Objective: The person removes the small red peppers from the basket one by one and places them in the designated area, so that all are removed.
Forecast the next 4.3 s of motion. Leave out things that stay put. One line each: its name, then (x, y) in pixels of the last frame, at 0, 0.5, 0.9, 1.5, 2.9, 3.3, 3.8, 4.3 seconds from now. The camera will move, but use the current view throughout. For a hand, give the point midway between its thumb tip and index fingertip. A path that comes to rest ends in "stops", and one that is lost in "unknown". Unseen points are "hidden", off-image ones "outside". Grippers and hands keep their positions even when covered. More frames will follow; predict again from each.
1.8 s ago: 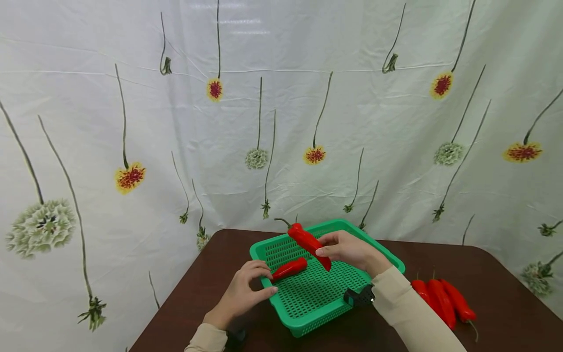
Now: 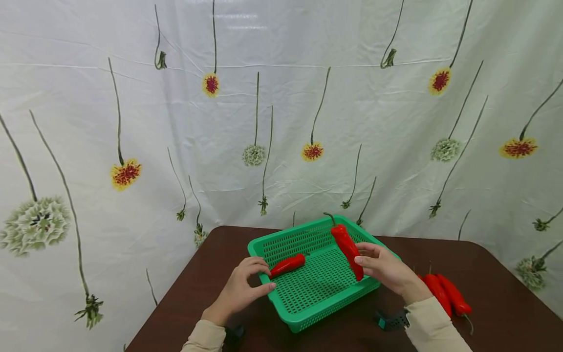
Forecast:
red chili pepper: (349, 250) (361, 252) (376, 252) (394, 252) (419, 252) (430, 254) (437, 256) (444, 260)
right hand: (340, 251) (352, 253) (368, 254) (387, 254) (407, 253) (417, 256) (425, 259) (432, 262)

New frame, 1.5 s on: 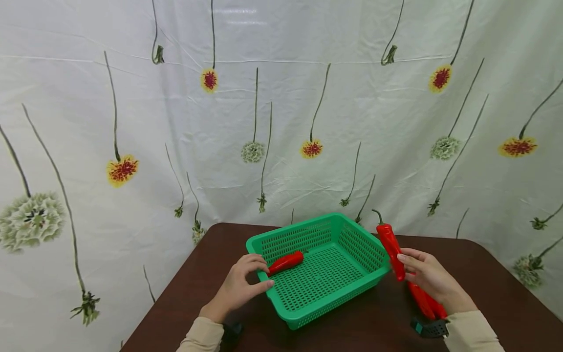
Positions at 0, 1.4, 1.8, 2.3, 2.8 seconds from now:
red chili pepper: (392, 250) (417, 250) (428, 252) (435, 254) (442, 258)
right hand: (385, 252) (405, 251) (415, 254) (423, 257) (430, 260)

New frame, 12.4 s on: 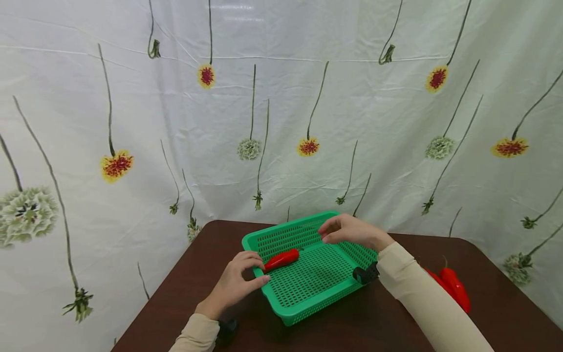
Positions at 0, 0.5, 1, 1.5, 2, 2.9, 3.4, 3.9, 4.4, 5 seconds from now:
right hand: (309, 236) (301, 238) (295, 243) (290, 245) (285, 245) (281, 249) (280, 253) (280, 255) (281, 256) (284, 261)

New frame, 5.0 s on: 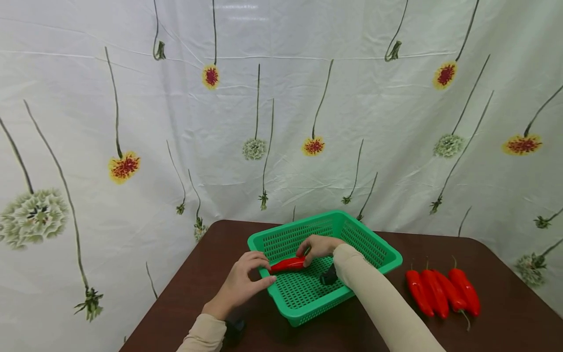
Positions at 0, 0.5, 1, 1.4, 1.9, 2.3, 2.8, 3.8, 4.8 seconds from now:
red chili pepper: (289, 265) (289, 267) (289, 269) (289, 269) (289, 266) (288, 260) (288, 255) (282, 242) (284, 234)
right hand: (289, 261) (291, 265) (290, 268) (290, 269) (289, 267) (288, 263) (288, 257) (281, 244) (284, 236)

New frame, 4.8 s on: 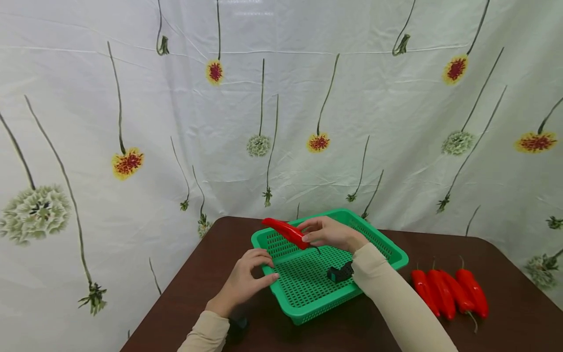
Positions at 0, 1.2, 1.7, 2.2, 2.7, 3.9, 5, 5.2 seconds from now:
red chili pepper: (288, 232) (304, 230) (316, 234) (320, 236) (327, 236) (352, 234) (372, 230) (376, 229)
right hand: (288, 234) (306, 236) (316, 240) (321, 243) (327, 244) (347, 243) (366, 240) (369, 239)

